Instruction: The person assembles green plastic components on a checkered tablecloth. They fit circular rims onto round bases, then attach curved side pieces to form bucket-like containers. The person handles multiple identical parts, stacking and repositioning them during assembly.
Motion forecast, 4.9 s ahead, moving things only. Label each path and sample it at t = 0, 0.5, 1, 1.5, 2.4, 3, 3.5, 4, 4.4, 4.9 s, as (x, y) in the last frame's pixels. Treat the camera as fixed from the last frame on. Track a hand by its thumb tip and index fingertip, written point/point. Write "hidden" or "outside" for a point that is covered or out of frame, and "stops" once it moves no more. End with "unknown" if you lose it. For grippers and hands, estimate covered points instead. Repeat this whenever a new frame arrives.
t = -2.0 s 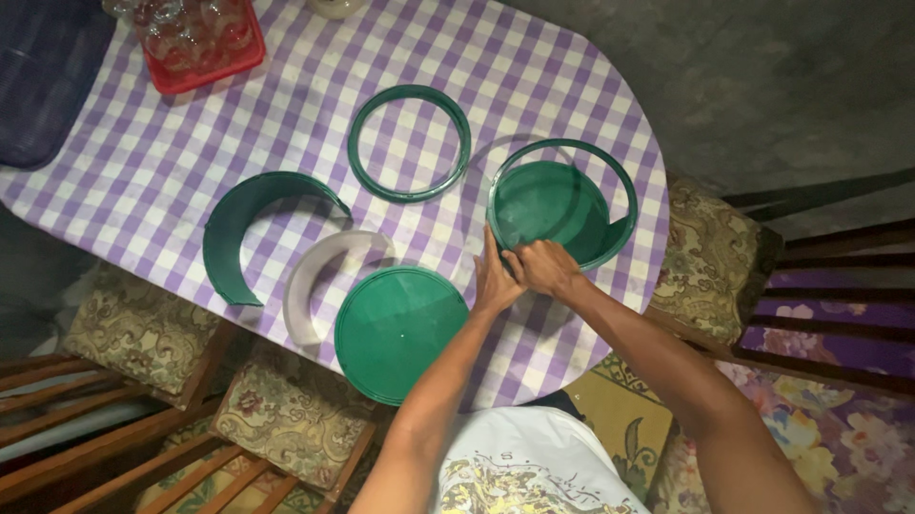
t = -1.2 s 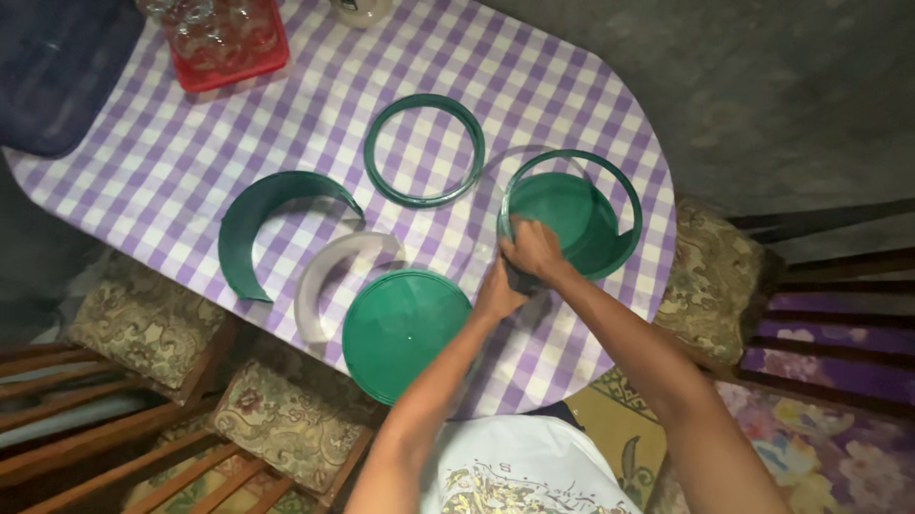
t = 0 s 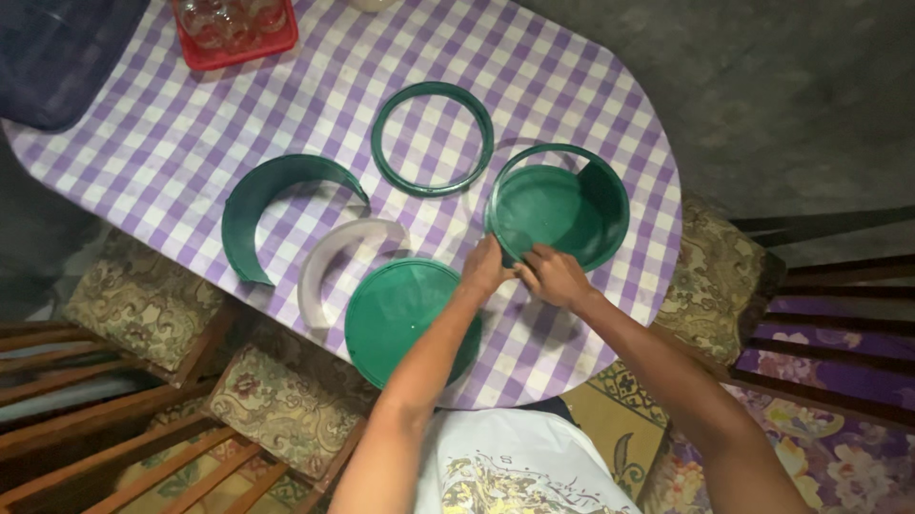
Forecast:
green plastic ring rim: (560, 210) (563, 210) (557, 205) (537, 176) (425, 142) (441, 127) (433, 128) (428, 129) (427, 130) (430, 136)
left hand: (521, 274)/(497, 237) (519, 273)/(498, 236) (528, 275)/(498, 240) (442, 218)/(439, 197) (373, 190)/(371, 190) (374, 142)/(358, 118) (383, 150)/(365, 129) (383, 158)/(367, 139) (382, 160)/(367, 140) (386, 170)/(375, 165)
right hand: (521, 268)/(524, 260) (518, 263)/(529, 264) (519, 261)/(523, 256) (510, 253)/(510, 243) (485, 181)/(501, 153) (512, 145)/(513, 135) (493, 138)/(498, 118) (483, 135)/(486, 120) (481, 137)/(488, 121) (480, 150)/(490, 139)

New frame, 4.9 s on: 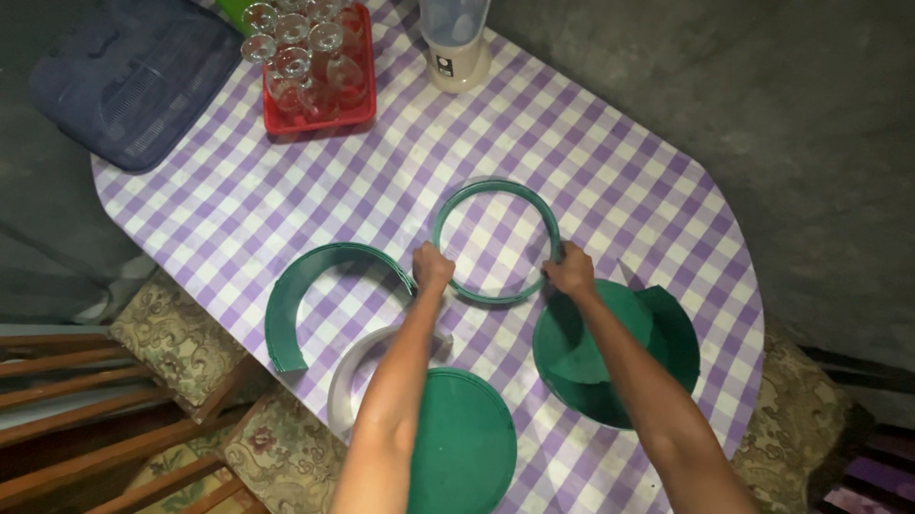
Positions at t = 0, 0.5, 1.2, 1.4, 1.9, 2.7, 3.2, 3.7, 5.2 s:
green curved side panel: (663, 378) (663, 378) (661, 354) (663, 356) (672, 389) (622, 328) (621, 339) (616, 344) (626, 361)
green round base: (590, 338) (590, 338) (601, 332) (597, 335) (597, 368) (576, 377) (574, 365) (563, 383) (566, 348)
left hand: (444, 261)/(434, 253) (454, 260)/(425, 238) (568, 367)/(569, 360) (576, 387)/(576, 379) (551, 357)/(531, 318) (565, 365)/(572, 337) (575, 374)/(572, 347) (557, 382)/(554, 344) (564, 400)/(568, 362)
right hand: (545, 263)/(557, 251) (550, 260)/(557, 252) (665, 361)/(712, 350) (672, 368)/(689, 348) (683, 358)/(680, 331) (628, 384)/(643, 351) (575, 363)/(575, 360) (565, 363)/(566, 372) (618, 377)/(636, 331)

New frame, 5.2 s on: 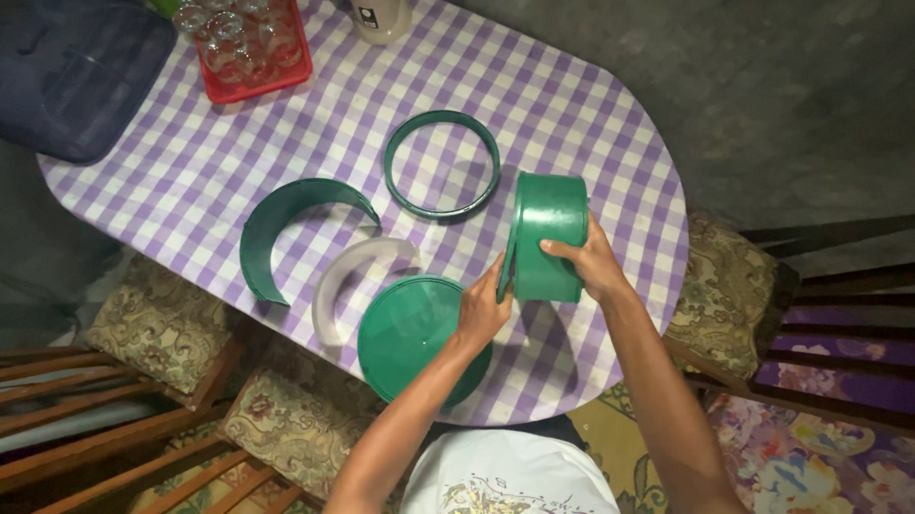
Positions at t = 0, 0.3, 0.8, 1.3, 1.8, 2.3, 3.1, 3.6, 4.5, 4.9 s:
green curved side panel: (550, 231) (548, 234) (544, 236) (537, 235) (532, 232) (551, 236) (556, 241) (535, 233) (544, 233) (537, 238)
left hand: (509, 284)/(503, 245) (520, 295)/(505, 240) (519, 300)/(507, 239) (518, 280)/(508, 244) (510, 272)/(503, 246) (519, 279)/(515, 245) (508, 285)/(496, 234) (507, 276)/(509, 250) (519, 275)/(512, 271) (504, 251)/(502, 230)
right hand: (542, 242)/(556, 204) (548, 252)/(555, 207) (547, 256)/(548, 207) (542, 273)/(543, 213) (540, 275)/(543, 235) (536, 270)/(537, 255) (549, 281)/(543, 256) (546, 298)/(542, 284) (530, 244)/(539, 221) (526, 261)/(532, 240)

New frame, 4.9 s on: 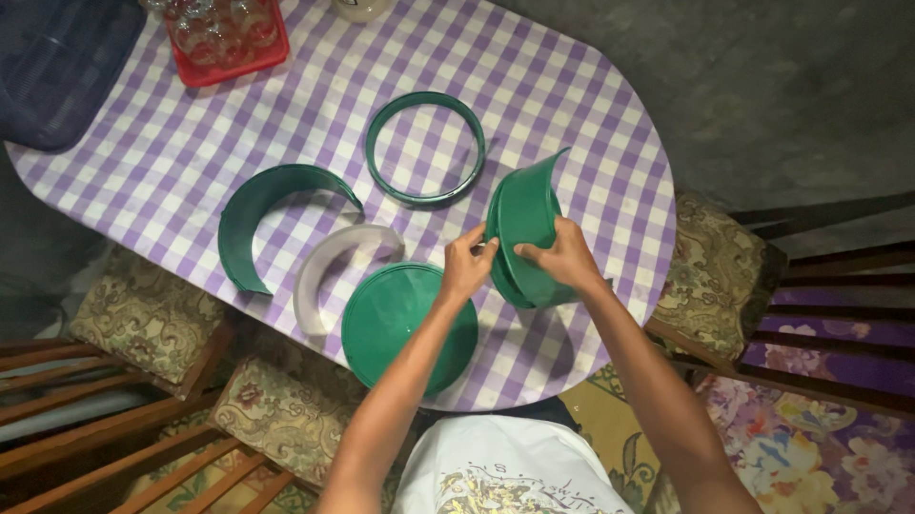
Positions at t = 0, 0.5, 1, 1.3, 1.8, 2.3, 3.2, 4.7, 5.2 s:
green curved side panel: (529, 227) (528, 223) (548, 224) (541, 236) (539, 237) (528, 237) (531, 237) (590, 243) (568, 252)
green round base: (497, 241) (496, 239) (514, 232) (508, 233) (505, 228) (497, 242) (497, 248) (524, 237) (519, 229)
left hand: (496, 240)/(494, 219) (499, 248)/(495, 222) (516, 277)/(506, 235) (513, 251)/(503, 217) (505, 254)/(503, 223) (496, 257)/(491, 213) (493, 261)/(490, 218) (490, 251)/(489, 233) (495, 263)/(488, 243)
right hand: (518, 251)/(523, 229) (519, 244)/(523, 227) (531, 225)/(546, 188) (525, 244)/(536, 202) (525, 247)/(533, 205) (516, 254)/(517, 208) (521, 252)/(516, 227) (591, 251)/(587, 218) (570, 237)/(573, 205)

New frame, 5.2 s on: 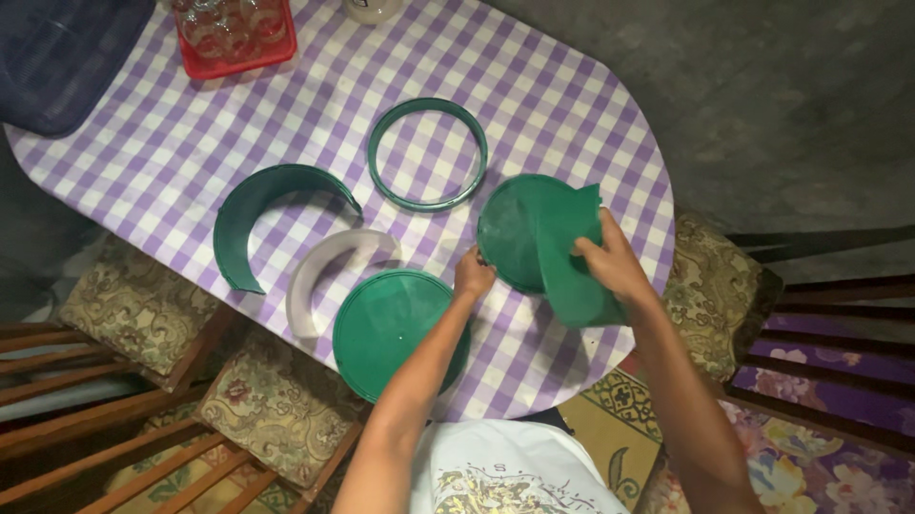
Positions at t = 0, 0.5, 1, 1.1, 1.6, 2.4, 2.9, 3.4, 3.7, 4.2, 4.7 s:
green curved side panel: (570, 257) (528, 254) (425, 297) (412, 297) (378, 308) (280, 214) (243, 174) (256, 170) (266, 172) (267, 182) (261, 178)
green curved side panel: (253, 193) (253, 193) (253, 193) (253, 193) (253, 193) (253, 193) (253, 193) (253, 193) (253, 193) (253, 193) (241, 179)
left hand: (494, 265)/(488, 245) (503, 257)/(510, 255) (413, 247)/(435, 234) (406, 248)/(431, 235) (383, 265)/(402, 256) (215, 319)/(238, 292) (186, 246)/(185, 239) (223, 245)/(211, 249) (243, 247)/(243, 259) (253, 258)/(231, 251) (262, 271)/(244, 243)
right hand: (574, 242)/(578, 210) (529, 224)/(539, 203) (529, 218)/(529, 172) (508, 217)/(506, 167) (438, 234)/(430, 227) (360, 205)/(357, 204) (322, 177)/(311, 155) (330, 172)/(333, 163) (345, 184)/(350, 174) (337, 189)/(341, 176) (342, 191)/(340, 175)

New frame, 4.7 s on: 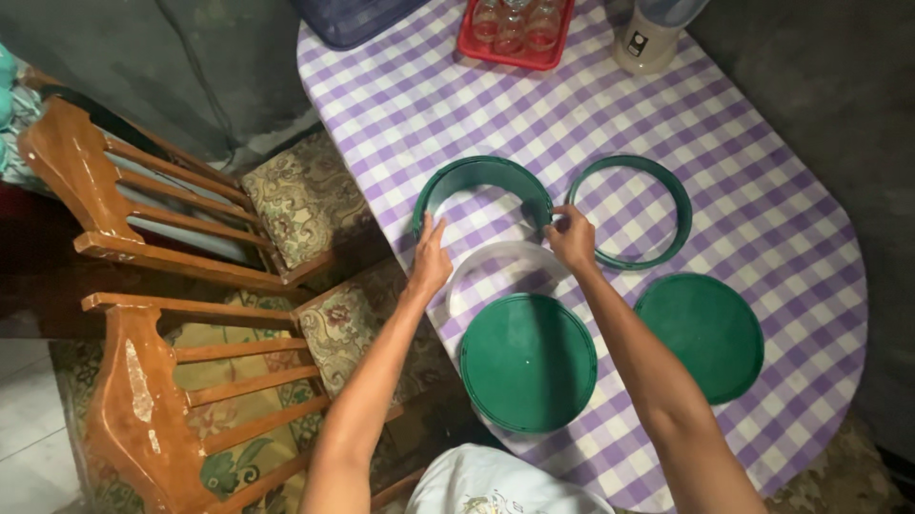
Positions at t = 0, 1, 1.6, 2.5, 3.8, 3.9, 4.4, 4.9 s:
green curved side panel: (482, 174) (483, 163) (483, 163) (483, 163) (483, 163) (483, 163) (483, 163) (496, 162)
green round base: (699, 338) (696, 341) (681, 336) (535, 356) (532, 340) stops
green curved side panel: (466, 166) (471, 154) (471, 154) (471, 154) (471, 154) (471, 154) (471, 154) (486, 150)
left hand: (439, 250)/(441, 220) (645, 340)/(648, 309) (627, 332)/(621, 301) (459, 360)/(445, 333) (457, 299)/(426, 274) (467, 292)/(434, 262) (459, 301)/(450, 278) (461, 223)/(422, 185)
right hand: (548, 226)/(555, 212) (744, 382)/(769, 371) (737, 384)/(736, 366) (616, 353)/(619, 351) (600, 301)/(603, 270) (585, 290)/(592, 252) (571, 260)/(559, 243) (555, 218)/(572, 185)

